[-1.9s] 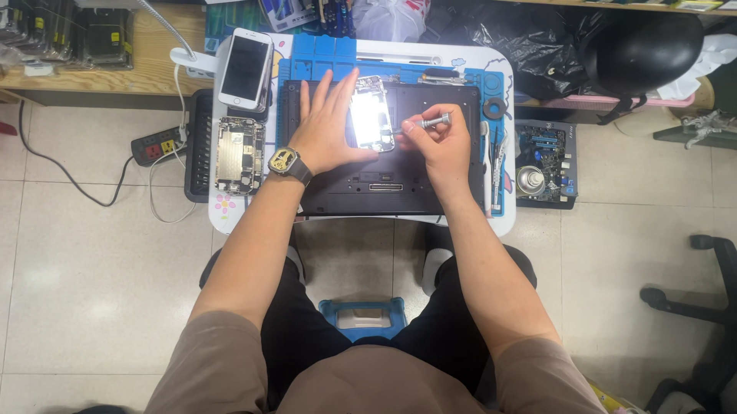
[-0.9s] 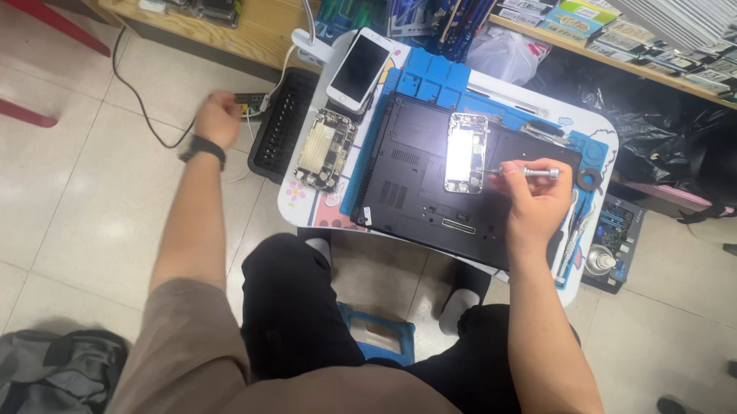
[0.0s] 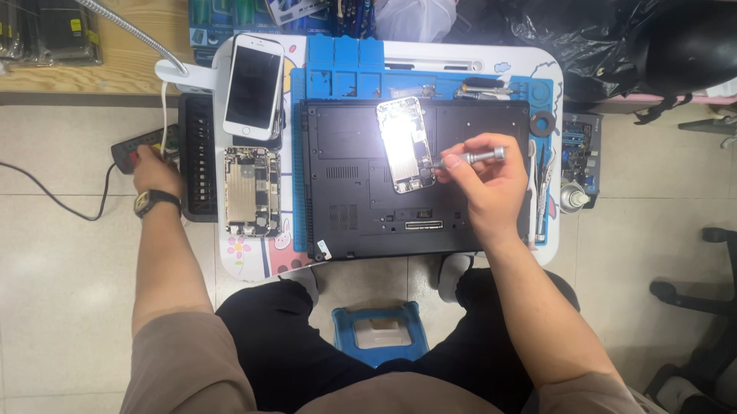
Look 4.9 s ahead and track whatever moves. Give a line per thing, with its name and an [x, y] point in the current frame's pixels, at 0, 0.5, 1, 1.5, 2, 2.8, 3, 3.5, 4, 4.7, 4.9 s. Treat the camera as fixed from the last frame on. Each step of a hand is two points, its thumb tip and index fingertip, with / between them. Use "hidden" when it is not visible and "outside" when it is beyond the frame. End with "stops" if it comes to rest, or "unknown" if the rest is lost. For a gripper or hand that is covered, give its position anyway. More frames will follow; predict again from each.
silver precision screwdriver: [470, 158] [478, 157] [439, 162] [432, 161] [432, 165] hidden hidden hidden hidden [410, 169] [411, 168]
white lamp cable with plug: [162, 149] [177, 193] [175, 177] stops
left hand: [169, 161]/[158, 157] [181, 201]/[170, 193] [207, 184]/[188, 180] [410, 195]/[389, 140] [411, 189]/[391, 142] [414, 186]/[400, 140] stops
right hand: [450, 157]/[473, 143] [454, 156]/[473, 143] [413, 172]/[431, 154] [408, 172]/[425, 154] [410, 173]/[425, 158] [395, 161]/[411, 147] [409, 172]/[409, 160] [424, 178]/[399, 159] [398, 159]/[412, 152] [422, 182]/[404, 148] [401, 155]/[423, 155]

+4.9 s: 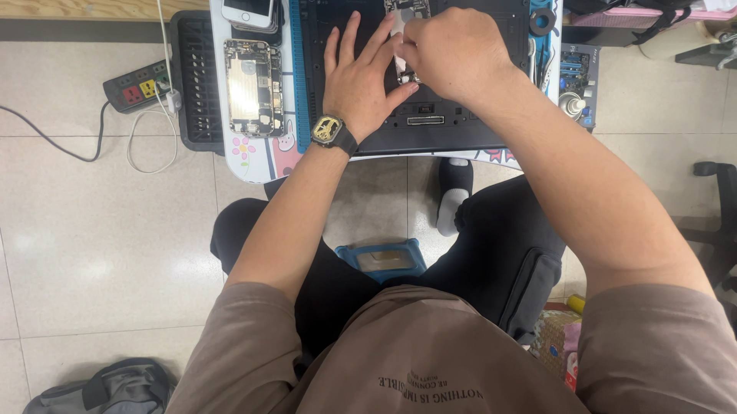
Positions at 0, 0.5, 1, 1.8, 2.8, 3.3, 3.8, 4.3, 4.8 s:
silver precision screwdriver: [410, 61] [411, 60] [412, 59] [434, 51] [470, 44] [458, 63] [448, 67] [444, 72] [441, 72]
right hand: [400, 42]/[423, 46] [406, 60]/[405, 44] [424, 63]/[404, 50] [434, 58]/[433, 49] [461, 40]/[466, 41] [449, 60]/[454, 60] [439, 63]/[444, 67] [436, 68]/[444, 71] [434, 69]/[441, 70]

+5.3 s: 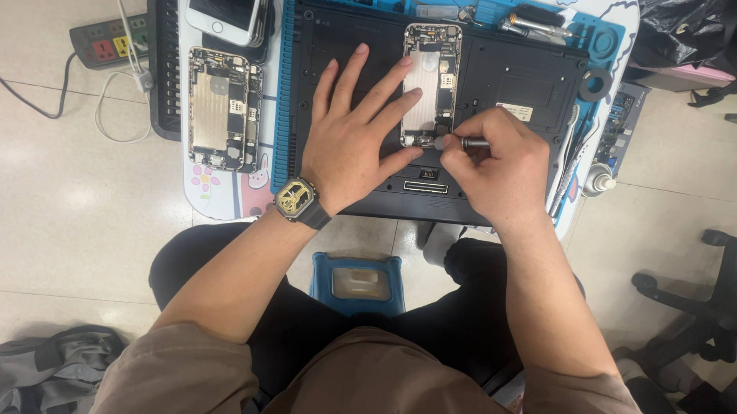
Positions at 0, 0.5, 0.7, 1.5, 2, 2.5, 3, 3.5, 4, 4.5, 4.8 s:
silver precision screwdriver: [461, 143] [462, 143] [459, 145] [436, 144] [418, 151] [401, 149] [418, 143] [412, 148] [412, 144] [412, 139] [419, 139]
left hand: [421, 149]/[418, 95] [422, 150]/[417, 95] [421, 149]/[416, 95] [400, 153]/[417, 107] [401, 153]/[416, 107] [386, 142]/[413, 106] [388, 139]/[413, 101] [390, 141]/[413, 105] [389, 139]/[407, 104] [385, 142]/[399, 126] [386, 142]/[410, 104]
right hand: [453, 136]/[457, 142] [454, 137]/[460, 141] [454, 137]/[459, 143] [421, 138]/[432, 129] [421, 154]/[412, 142] [410, 154]/[408, 143] [410, 144]/[420, 139] [407, 159]/[395, 117] [405, 118]/[417, 114] [423, 155]/[398, 131] [413, 133]/[419, 119]

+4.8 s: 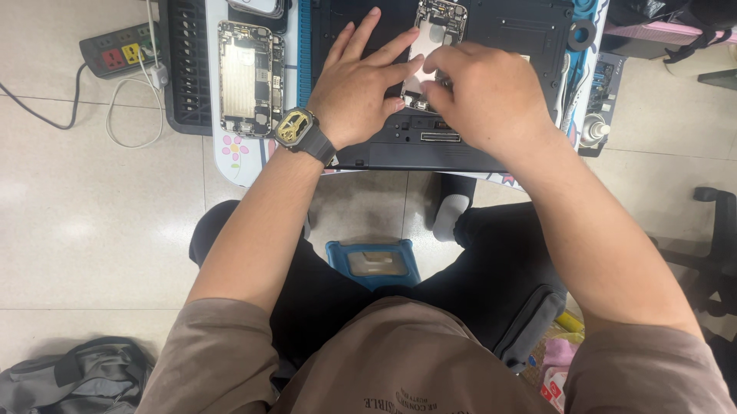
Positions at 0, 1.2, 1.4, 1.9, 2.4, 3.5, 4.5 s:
silver precision screwdriver: [435, 88] [462, 87] [462, 87] [461, 87] [461, 87] [464, 86] [481, 74]
left hand: [401, 103]/[421, 64] [403, 108]/[421, 63] [402, 108]/[421, 64] [403, 107]/[420, 64] [402, 108]/[420, 63] [403, 106]/[420, 65] [426, 91]/[423, 88]
right hand: [428, 84]/[433, 71] [450, 98]/[452, 83] [451, 98]/[453, 84] [448, 99]/[452, 83] [445, 98]/[450, 85] [448, 98]/[452, 83] [460, 84]/[473, 69]

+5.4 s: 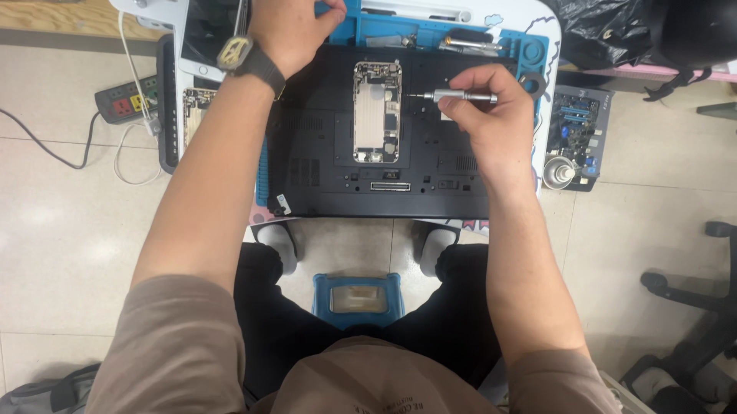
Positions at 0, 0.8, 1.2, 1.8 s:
silver precision screwdriver: [456, 97] [455, 93] [455, 92] [414, 138]
right hand: [443, 100]/[456, 87] [442, 97]/[453, 84] [440, 96]/[452, 84] [404, 143]/[404, 129]

